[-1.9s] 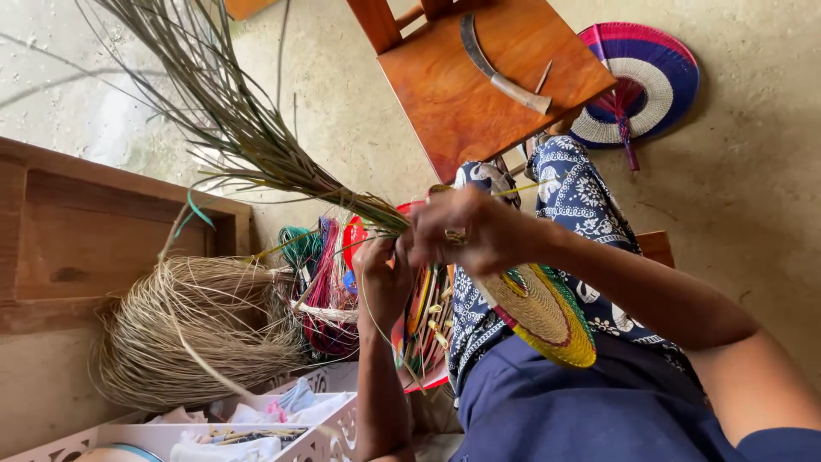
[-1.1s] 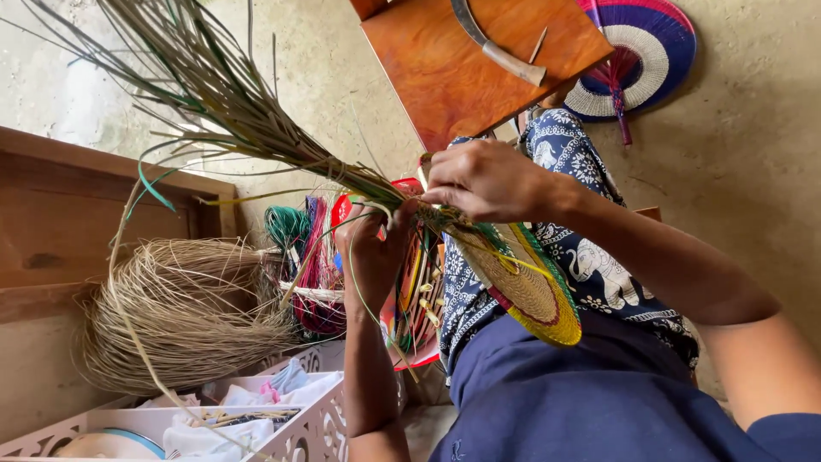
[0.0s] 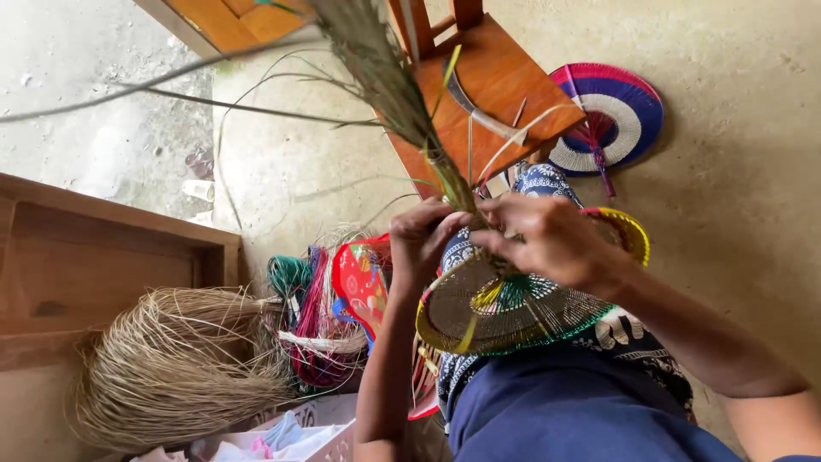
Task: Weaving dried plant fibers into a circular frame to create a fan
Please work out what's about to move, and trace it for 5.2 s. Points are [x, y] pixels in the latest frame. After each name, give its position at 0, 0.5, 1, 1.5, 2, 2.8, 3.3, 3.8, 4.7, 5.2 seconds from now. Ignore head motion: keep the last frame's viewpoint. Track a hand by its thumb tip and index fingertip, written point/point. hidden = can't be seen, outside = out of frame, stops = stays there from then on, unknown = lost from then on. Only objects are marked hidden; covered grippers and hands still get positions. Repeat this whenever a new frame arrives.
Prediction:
unfinished woven fan with long fiber bundle handle: [513, 282] [518, 273] [514, 270] [517, 272] [511, 269] [527, 254] [496, 271] [492, 280] [485, 282] [486, 290]
left hand: [470, 217]/[464, 222] [472, 214]/[467, 219] [466, 213]/[461, 217] [479, 213]/[463, 222] [462, 200]/[454, 223] [494, 199]/[480, 219] [432, 237]/[435, 247] [407, 240]/[410, 241] [410, 252]/[406, 266] [397, 247]/[393, 258]
right hand: [482, 232]/[487, 224] [463, 167]/[468, 166] [478, 203]/[480, 210] [492, 223]/[500, 231] [503, 225]/[491, 227] [519, 196]/[506, 206] [434, 229]/[421, 211] [431, 266]/[423, 249] [398, 243]/[387, 228] [414, 266]/[412, 271]

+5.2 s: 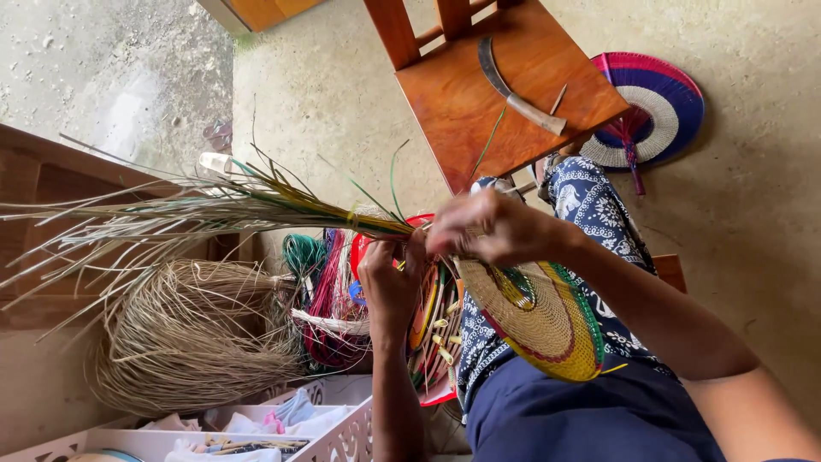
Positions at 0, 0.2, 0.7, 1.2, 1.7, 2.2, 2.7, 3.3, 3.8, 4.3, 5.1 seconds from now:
unfinished woven fan with long fiber bundle handle: [511, 282] [508, 279] [502, 273] [548, 277] [550, 281] [563, 273] [562, 270] [566, 277] [574, 279] [521, 277] [517, 289]
left hand: [419, 232]/[413, 243] [428, 237]/[418, 246] [422, 242]/[425, 248] [487, 224]/[483, 226] [494, 214]/[478, 225] [516, 215]/[492, 238] [498, 201]/[485, 230] [521, 211]/[489, 239] [551, 232]/[533, 236] [456, 237]/[467, 228] [433, 238]/[436, 241]
right hand: [439, 253]/[436, 258] [435, 228]/[447, 233] [446, 242]/[447, 211] [510, 226]/[507, 187] [519, 256]/[516, 239] [595, 181]/[548, 225] [536, 203]/[529, 215] [547, 213]/[550, 231] [600, 190]/[554, 182] [500, 243]/[496, 232] [435, 248]/[453, 240]

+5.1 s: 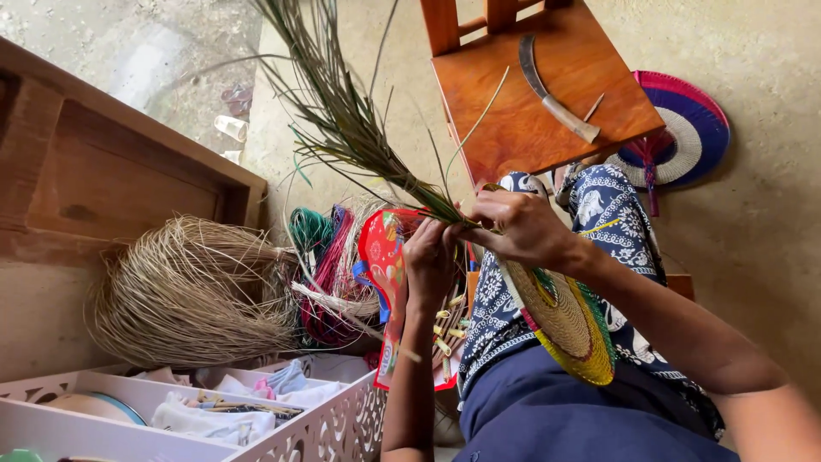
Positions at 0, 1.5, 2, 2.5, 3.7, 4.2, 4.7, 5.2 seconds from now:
unfinished woven fan with long fiber bundle handle: [536, 282] [551, 284] [559, 287] [582, 270] [588, 273] [585, 288] [603, 270] [582, 275]
left hand: [458, 221]/[460, 226] [457, 223]/[453, 224] [517, 212]/[487, 229] [517, 198]/[527, 191] [548, 227]/[536, 210] [538, 212]/[525, 219] [549, 216]/[518, 234] [512, 210]/[499, 227]
right hand: [460, 231]/[478, 227] [475, 232]/[451, 234] [525, 231]/[537, 230] [576, 171]/[558, 156] [544, 201]/[538, 163] [557, 261]/[557, 266] [617, 220]/[590, 233] [542, 211]/[542, 217]

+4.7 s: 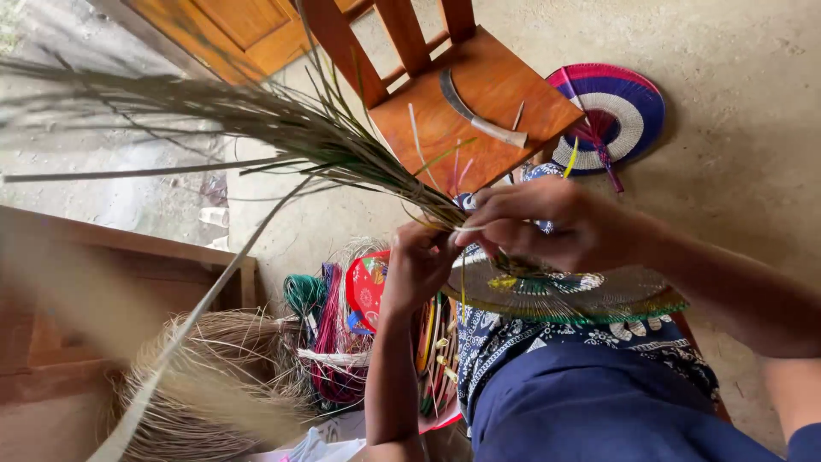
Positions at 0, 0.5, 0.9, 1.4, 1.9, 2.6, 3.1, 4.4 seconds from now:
unfinished woven fan with long fiber bundle handle: [520, 272] [519, 277] [507, 279] [510, 287] [500, 283] [500, 282] [515, 307] [480, 289]
left hand: [471, 234]/[453, 255] [452, 233]/[445, 250] [436, 238]/[429, 246] [441, 255]/[445, 253] [432, 261]/[430, 270] [425, 260]/[422, 272] [419, 259]/[424, 254] [403, 259]/[419, 244]
right hand: [496, 231]/[484, 246] [453, 234]/[454, 239] [454, 294]/[460, 292] [453, 243]/[457, 255] [421, 238]/[413, 216] [416, 236]/[418, 246] [441, 294]/[449, 296] [425, 265]/[434, 242]

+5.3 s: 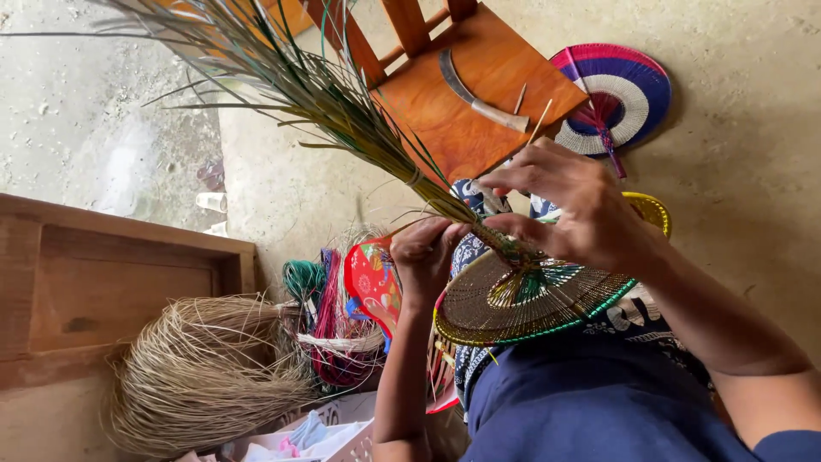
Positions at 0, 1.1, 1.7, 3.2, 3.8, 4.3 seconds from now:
left hand: [466, 227]/[463, 225] [462, 231]/[457, 246] [463, 224]/[445, 245] [450, 233]/[444, 237] [430, 242]/[428, 253] [429, 247]/[416, 258]
right hand: [486, 230]/[480, 189] [440, 212]/[441, 204] [489, 223]/[504, 230] [462, 239]/[469, 225] [438, 225]/[437, 240] [400, 215]/[397, 207]

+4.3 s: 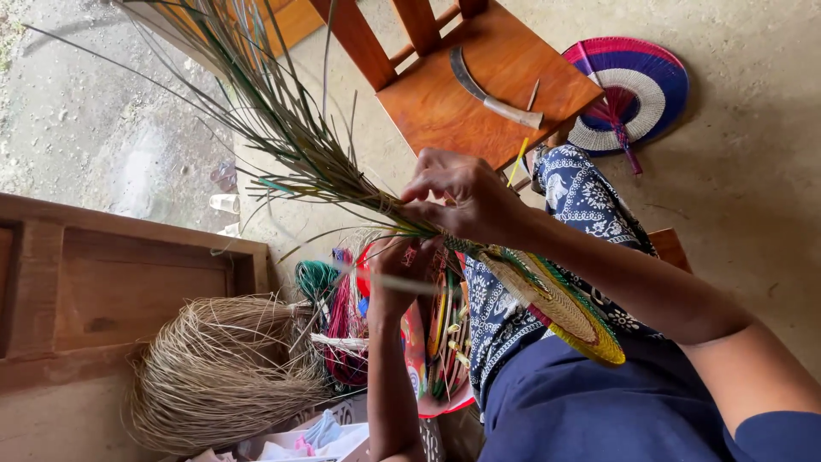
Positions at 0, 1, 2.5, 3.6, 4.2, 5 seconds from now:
unfinished woven fan with long fiber bundle handle: [520, 269] [474, 259] [532, 254] [534, 258] [532, 255] [526, 272]
left hand: [435, 244]/[422, 254] [407, 233]/[411, 220] [469, 197]/[471, 195] [476, 195]/[479, 191] [480, 189]/[484, 189] [478, 185]/[476, 196]
right hand: [406, 211]/[403, 203] [441, 232]/[443, 237] [503, 202]/[504, 167] [470, 170]/[474, 160] [481, 161]/[484, 159] [482, 223]/[484, 224]

